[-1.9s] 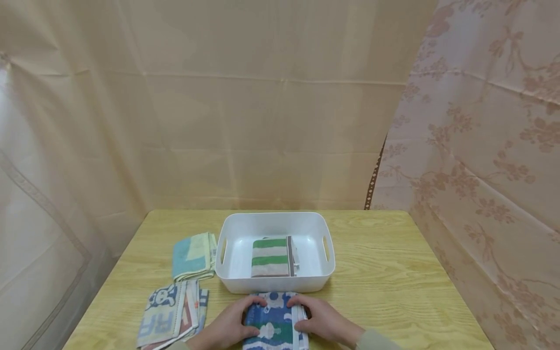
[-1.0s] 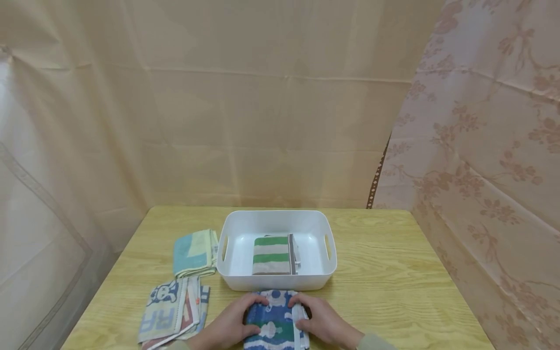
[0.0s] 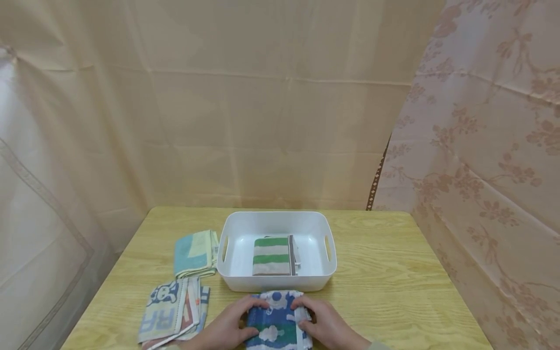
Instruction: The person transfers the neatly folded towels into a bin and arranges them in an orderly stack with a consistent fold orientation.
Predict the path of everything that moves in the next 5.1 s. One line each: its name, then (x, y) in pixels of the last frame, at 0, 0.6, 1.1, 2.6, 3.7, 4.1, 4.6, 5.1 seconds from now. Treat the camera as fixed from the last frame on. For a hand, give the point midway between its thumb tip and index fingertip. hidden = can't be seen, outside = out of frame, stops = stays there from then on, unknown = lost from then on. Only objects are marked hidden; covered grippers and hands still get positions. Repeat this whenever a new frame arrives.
blue and green cartoon-pattern towel: (277, 322) (279, 319) (280, 315) (281, 295) (279, 276) (281, 269) (280, 260) (279, 251)
left hand: (267, 317) (267, 316) (267, 312) (268, 289) (266, 270) (267, 264) (267, 254) (267, 244)
right hand: (294, 316) (297, 312) (298, 309) (303, 289) (301, 269) (302, 262) (301, 254) (299, 244)

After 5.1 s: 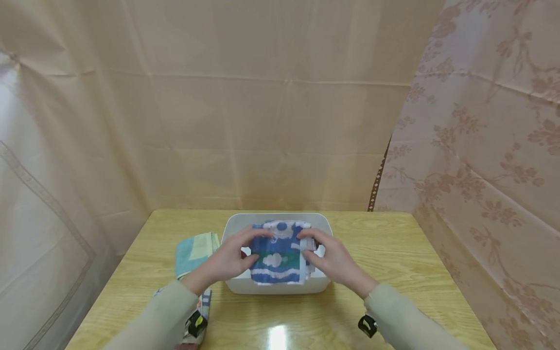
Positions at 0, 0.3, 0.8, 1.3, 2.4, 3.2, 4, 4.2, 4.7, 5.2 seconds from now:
blue and green cartoon-pattern towel: (280, 253) (278, 248) (276, 245) (277, 239) (277, 235) (276, 243) (276, 250) stops
left hand: (268, 246) (266, 242) (264, 237) (266, 232) (270, 228) (269, 237) (269, 243) (268, 244) (268, 248) (266, 250)
right hand: (300, 246) (299, 241) (295, 236) (294, 231) (292, 225) (290, 232) (290, 240) (289, 241) (291, 247) (293, 250)

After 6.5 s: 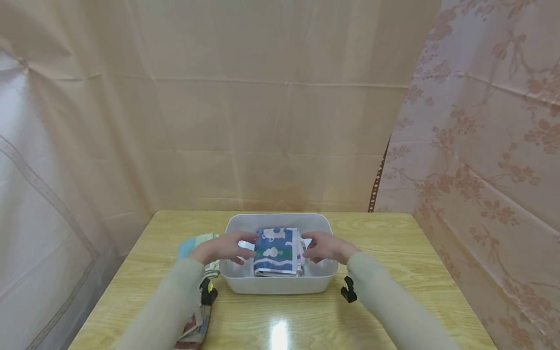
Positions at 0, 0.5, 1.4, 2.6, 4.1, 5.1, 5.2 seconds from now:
cream towel with blue letters and red stripes: (195, 329) (195, 329) (195, 329) (195, 329) (195, 329) (184, 307) (186, 307)
left hand: (259, 246) (251, 251) (229, 261) (189, 267) (165, 294) (162, 300) (161, 301)
right hand: (303, 246) (315, 236) (332, 239) (329, 245) stops

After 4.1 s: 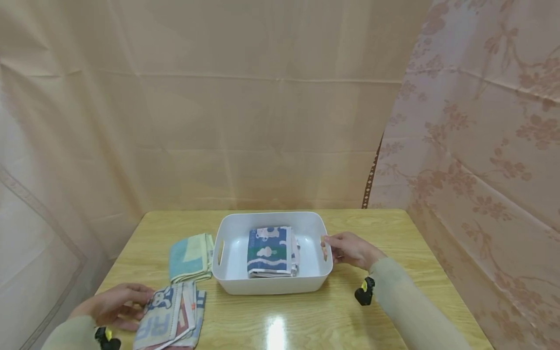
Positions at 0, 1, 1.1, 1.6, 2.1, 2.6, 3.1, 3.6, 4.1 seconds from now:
cream towel with blue letters and red stripes: (170, 317) (169, 316) (170, 316) (170, 317) (171, 316) (175, 319) (182, 318) (188, 318) (198, 318)
left hand: (156, 296) (153, 302) (153, 303) (150, 307) (153, 306) (167, 304) (177, 299) (188, 295) (200, 294)

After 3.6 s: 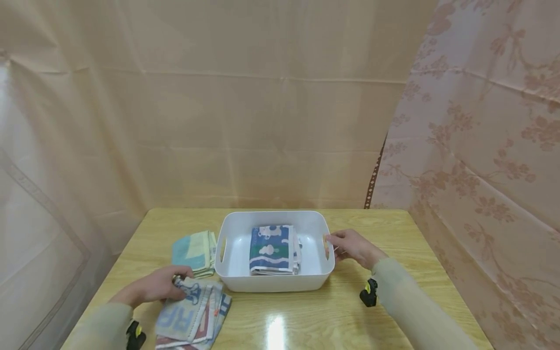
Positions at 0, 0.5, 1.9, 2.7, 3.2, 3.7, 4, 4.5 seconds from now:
cream towel with blue letters and red stripes: (193, 313) (203, 313) (220, 316) (237, 320) (246, 318) (253, 315) (256, 311) (259, 304)
left hand: (190, 291) (203, 290) (222, 293) (234, 297) (241, 296) (244, 290) (245, 286) (245, 278)
right hand: (326, 239) (326, 237) (297, 246) (281, 265) (275, 275) (273, 278) (273, 282) (274, 276)

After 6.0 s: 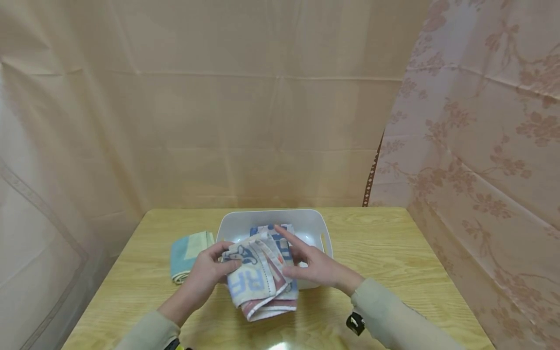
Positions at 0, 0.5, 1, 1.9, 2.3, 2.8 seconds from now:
cream towel with blue letters and red stripes: (261, 276) (261, 274) (261, 272) (265, 260) (266, 257) (268, 249)
left hand: (243, 258) (242, 256) (241, 248) (248, 244) (253, 246) (255, 236)
right hand: (280, 247) (275, 259) (273, 262) (279, 247) (280, 245) (282, 237)

